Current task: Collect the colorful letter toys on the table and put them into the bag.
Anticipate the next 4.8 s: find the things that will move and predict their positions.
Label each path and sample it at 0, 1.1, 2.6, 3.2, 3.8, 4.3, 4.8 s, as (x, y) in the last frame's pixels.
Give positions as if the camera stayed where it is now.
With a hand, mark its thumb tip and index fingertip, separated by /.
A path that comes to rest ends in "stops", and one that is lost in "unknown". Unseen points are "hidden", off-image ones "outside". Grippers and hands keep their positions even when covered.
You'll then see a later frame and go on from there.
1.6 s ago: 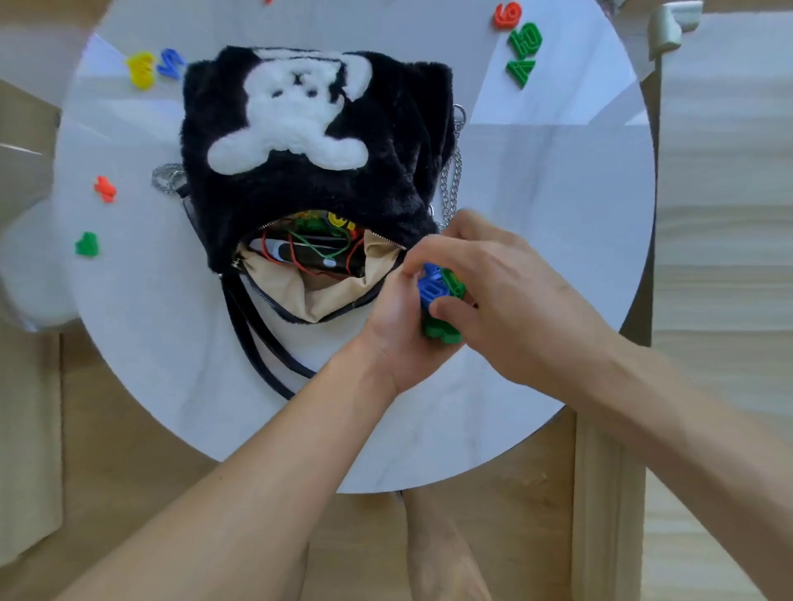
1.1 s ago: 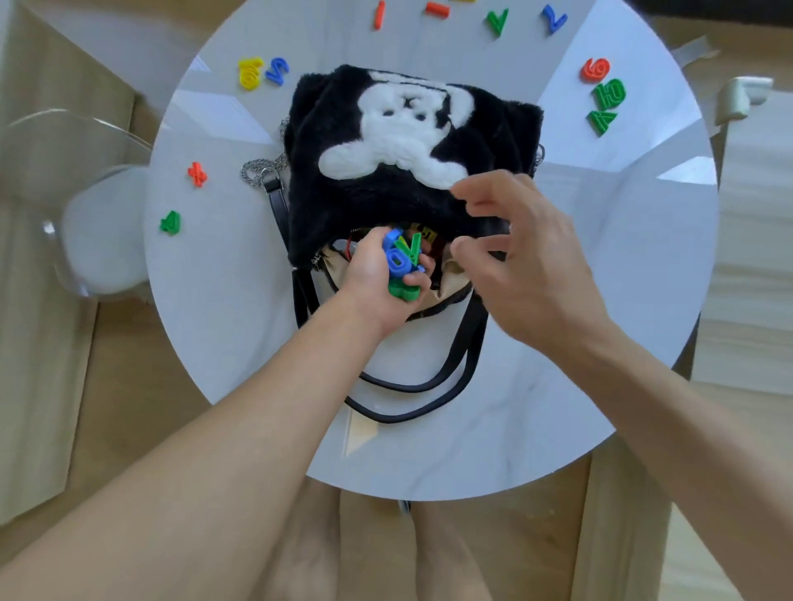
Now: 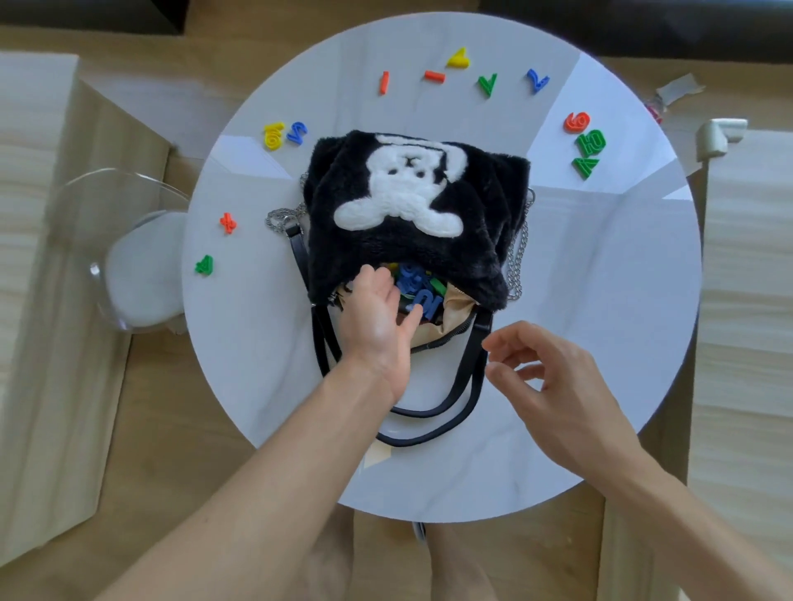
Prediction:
orange toy number 4: (227, 223) (222, 225) (296, 108) (289, 120) (322, 114) (338, 108) (351, 103)
small green toy number: (203, 264) (211, 254) (261, 118) hidden hidden hidden hidden
yellow toy number 10: (273, 135) (273, 135) (271, 108) (293, 104) (326, 92) (344, 80) (361, 77)
blue toy number 2: (296, 133) (296, 133) (284, 106) (290, 100) (330, 104) (345, 95) (361, 90)
orange toy number 1: (384, 82) (384, 82) (384, 82) (384, 82) (324, 60) (338, 87) (353, 83)
orange toy minus sign: (434, 77) (434, 77) (434, 77) (434, 77) (434, 77) (434, 77) (368, 33)
yellow V-shaped toy: (457, 58) (457, 58) (457, 58) (457, 58) (457, 58) (457, 58) (390, 41)
left hand: (369, 267)/(387, 272) (211, 256)/(208, 253) (273, 110)/(279, 114) (295, 78)/(292, 89) (314, 68)/(340, 83) (344, 57)/(346, 74) (355, 50)/(377, 67)
right hand: (494, 363)/(484, 354) (220, 229)/(217, 214) (281, 117)/(289, 100) (275, 56)/(295, 43) (329, 69)/(327, 64) (425, 84)/(445, 49) (369, 42)/(378, 40)

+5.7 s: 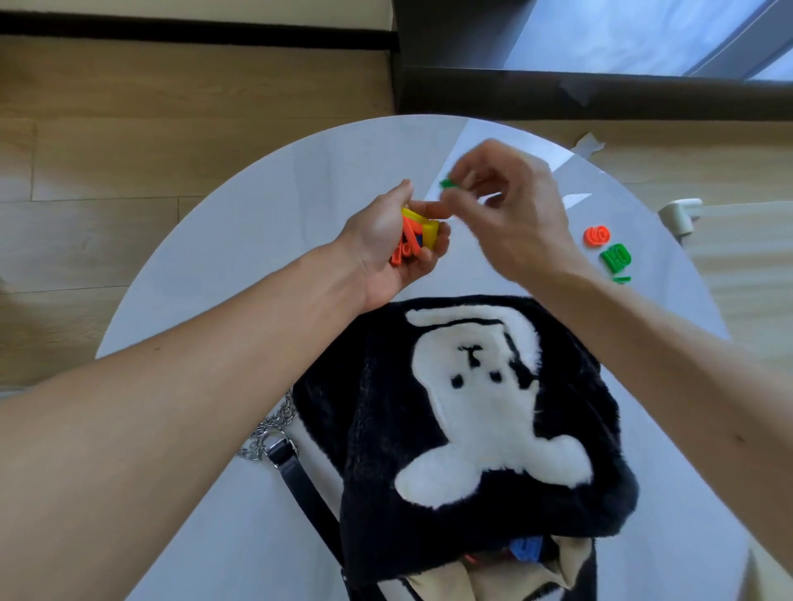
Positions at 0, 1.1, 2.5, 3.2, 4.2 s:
orange toy number 4: (400, 253) (595, 290) (528, 244) (509, 261) outside
orange toy number 1: (410, 235) (606, 280) hidden hidden hidden
yellow V-shaped toy: (423, 224) (638, 271) (574, 226) (557, 241) outside
green V-shaped toy: (447, 183) (587, 265) hidden hidden hidden
blue toy number 7: (544, 193) (544, 193) (544, 193) (589, 148) outside
orange toy number 6: (597, 235) (597, 235) (576, 206) (591, 140) (449, 566)
green toy number 10: (616, 258) (608, 263) (525, 210) (509, 224) outside
green angle-shaped toy: (621, 280) (615, 276) (559, 206) (543, 218) outside
left hand: (406, 185)/(447, 211) (605, 225)/(650, 258) (534, 183)/(587, 197) (518, 197)/(569, 212) outside
right hand: (444, 191)/(450, 187) (603, 279)/(609, 252) (575, 210)/(582, 189) (588, 149)/(580, 141) outside/(555, 570)

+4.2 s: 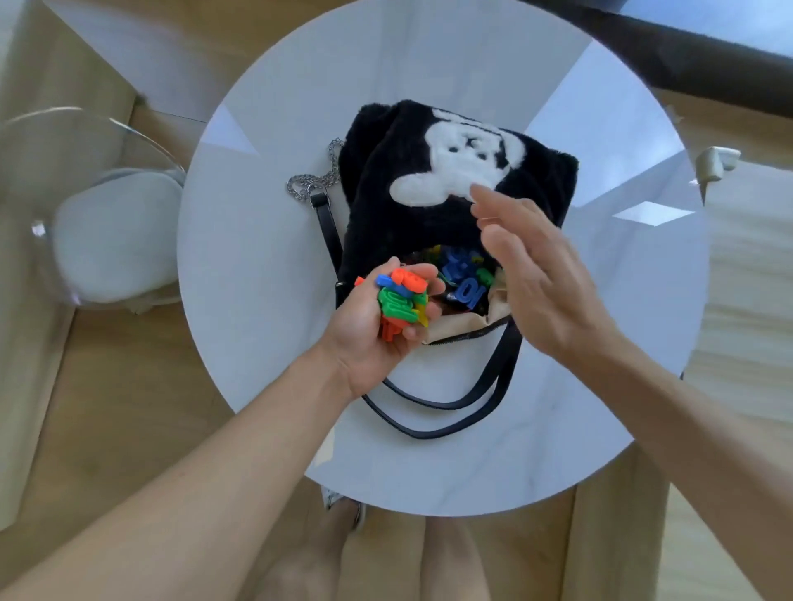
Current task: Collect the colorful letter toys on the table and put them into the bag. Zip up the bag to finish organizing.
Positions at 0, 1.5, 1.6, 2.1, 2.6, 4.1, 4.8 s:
orange toy number 6: (409, 280) (461, 266) (461, 266) (461, 266) (461, 266) hidden hidden
green toy number 10: (398, 306) (447, 264) (447, 264) (447, 264) hidden hidden hidden
left hand: (400, 260)/(439, 275) (428, 298)/(441, 254) (407, 302)/(430, 272) (371, 281)/(354, 252) (345, 278)/(339, 283) (352, 267)/(353, 238) (483, 292)/(468, 306)
right hand: (493, 227)/(467, 192) (537, 263)/(520, 230) (542, 260)/(527, 225) (459, 305)/(451, 288) (380, 335)/(403, 301) (477, 312)/(475, 316) (485, 292)/(537, 274)

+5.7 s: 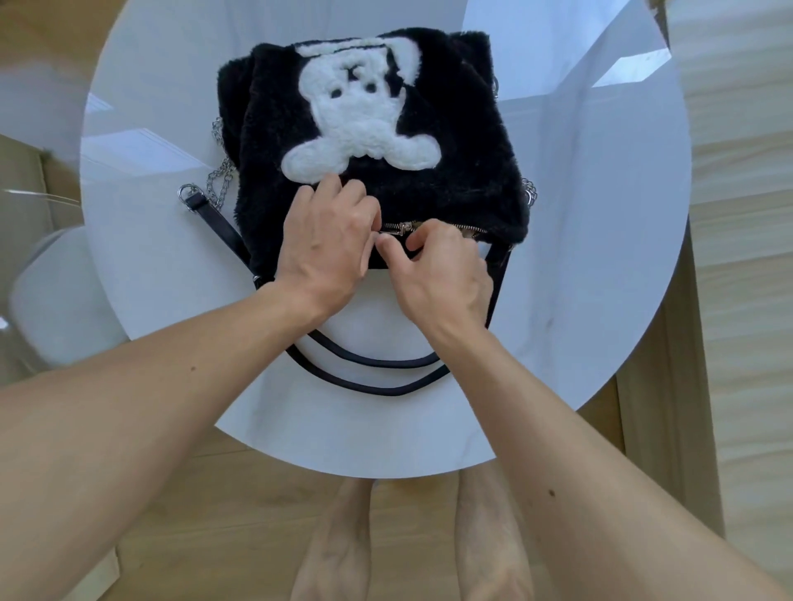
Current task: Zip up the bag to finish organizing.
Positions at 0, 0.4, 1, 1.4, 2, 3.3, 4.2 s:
left hand: (373, 224)/(365, 219) (374, 237)/(370, 204) (399, 226)/(389, 193) (402, 230)/(386, 202) (398, 215)/(398, 200) (334, 216)/(363, 207) (290, 237)/(228, 205)
right hand: (385, 227)/(411, 243) (406, 227)/(416, 243) (414, 225)/(417, 246) (418, 222)/(424, 251) (441, 214)/(444, 241) (451, 232)/(444, 259) (468, 233)/(492, 213)

